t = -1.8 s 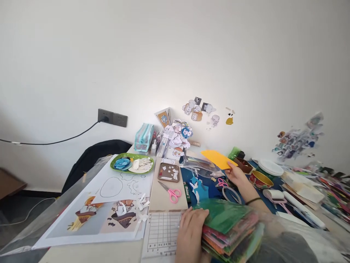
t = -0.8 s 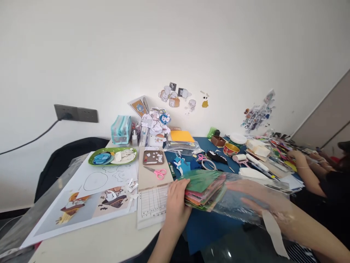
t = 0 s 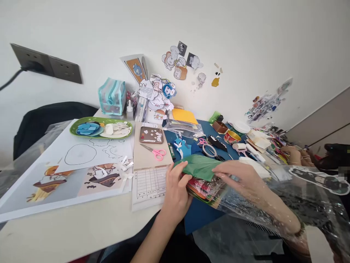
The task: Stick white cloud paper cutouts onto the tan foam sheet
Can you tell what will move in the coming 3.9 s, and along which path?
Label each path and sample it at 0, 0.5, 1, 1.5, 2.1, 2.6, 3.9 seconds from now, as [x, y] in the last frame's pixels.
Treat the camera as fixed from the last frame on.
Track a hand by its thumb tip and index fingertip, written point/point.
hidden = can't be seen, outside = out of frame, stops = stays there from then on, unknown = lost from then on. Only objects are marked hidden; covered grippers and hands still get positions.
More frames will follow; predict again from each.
left hand: [189, 184]/[194, 178] [187, 181]/[192, 168] [188, 181]/[188, 170] [187, 181]/[188, 171] [186, 182]/[188, 172] [187, 182]/[184, 173] [188, 182]/[187, 173]
right hand: [220, 176]/[213, 174] [212, 160]/[208, 163] [210, 173]/[203, 168] [213, 167]/[203, 169] [210, 180]/[201, 170] [212, 169]/[203, 164] [211, 166]/[202, 170]

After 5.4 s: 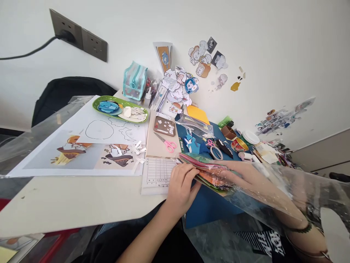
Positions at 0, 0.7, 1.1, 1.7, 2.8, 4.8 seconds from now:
right hand: [221, 172]/[207, 166] [222, 162]/[213, 161] [222, 160]/[214, 162] [221, 175]/[209, 167] [226, 175]/[211, 166] [233, 186]/[224, 180]

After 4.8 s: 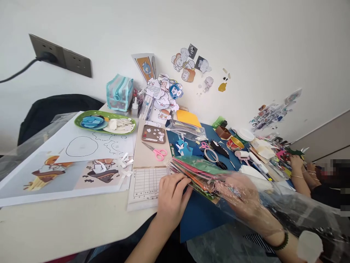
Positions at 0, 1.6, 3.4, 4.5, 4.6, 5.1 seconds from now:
clear plastic bag of colored sheets: [201, 178] [206, 161] [211, 166] [210, 171] stops
tan foam sheet with cut edge: hidden [216, 176] [192, 124] stops
left hand: [187, 184]/[191, 181] [194, 175]/[193, 152] [189, 174]/[187, 161] [190, 176]/[189, 161] [190, 177]/[189, 162] [187, 178]/[189, 161]
right hand: [223, 190]/[213, 185] [215, 162]/[210, 161] outside/[338, 169] [225, 183]/[214, 177] [224, 182]/[213, 174] [225, 189]/[209, 186]

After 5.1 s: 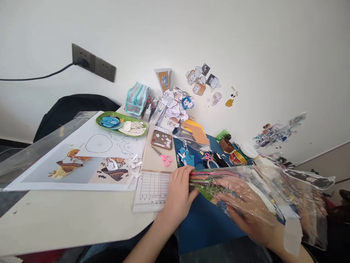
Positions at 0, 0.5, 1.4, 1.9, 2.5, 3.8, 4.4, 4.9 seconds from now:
left hand: [191, 187]/[196, 169] [198, 188]/[198, 171] [196, 187]/[197, 171] [194, 187]/[197, 171] [195, 187]/[197, 171] [200, 187]/[195, 166] stops
right hand: [229, 201]/[215, 197] [228, 197]/[214, 186] [227, 200]/[214, 183] [229, 206]/[209, 194] [231, 208]/[213, 197] [226, 184]/[221, 176] [225, 190]/[221, 183] [229, 177]/[221, 176]

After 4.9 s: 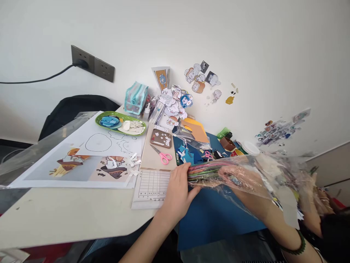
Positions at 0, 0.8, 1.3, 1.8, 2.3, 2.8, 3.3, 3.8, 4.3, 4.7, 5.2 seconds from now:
clear plastic bag of colored sheets: [212, 175] [212, 163] [217, 167] [228, 140] [224, 140] [218, 141] [218, 144] stops
tan foam sheet with cut edge: [199, 133] [199, 133] [199, 133] [199, 133] [199, 133] [199, 133] [199, 133] [207, 126] [177, 142] [171, 156] [171, 157]
left hand: [197, 185]/[193, 164] [199, 164]/[193, 154] [202, 155]/[197, 142] [178, 144]/[176, 140] [179, 154]/[175, 143] [179, 157]/[177, 146] [172, 159]/[178, 153] [170, 162]/[178, 158] [153, 123]/[170, 133] [171, 145]/[171, 147] [170, 147]/[170, 149]
right hand: [227, 174]/[219, 174] [304, 178]/[301, 165] [240, 166]/[232, 149] [237, 152]/[237, 149] [226, 142]/[226, 145] [219, 140]/[217, 140] [212, 147]/[211, 148] [217, 129]/[212, 134] [196, 141]/[191, 145] [190, 143]/[186, 147] [187, 144]/[183, 147]

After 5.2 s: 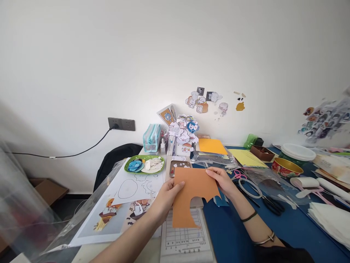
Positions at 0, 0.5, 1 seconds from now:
right hand: [206, 171]/[203, 174] [209, 167]/[207, 177] [215, 169]/[213, 177]

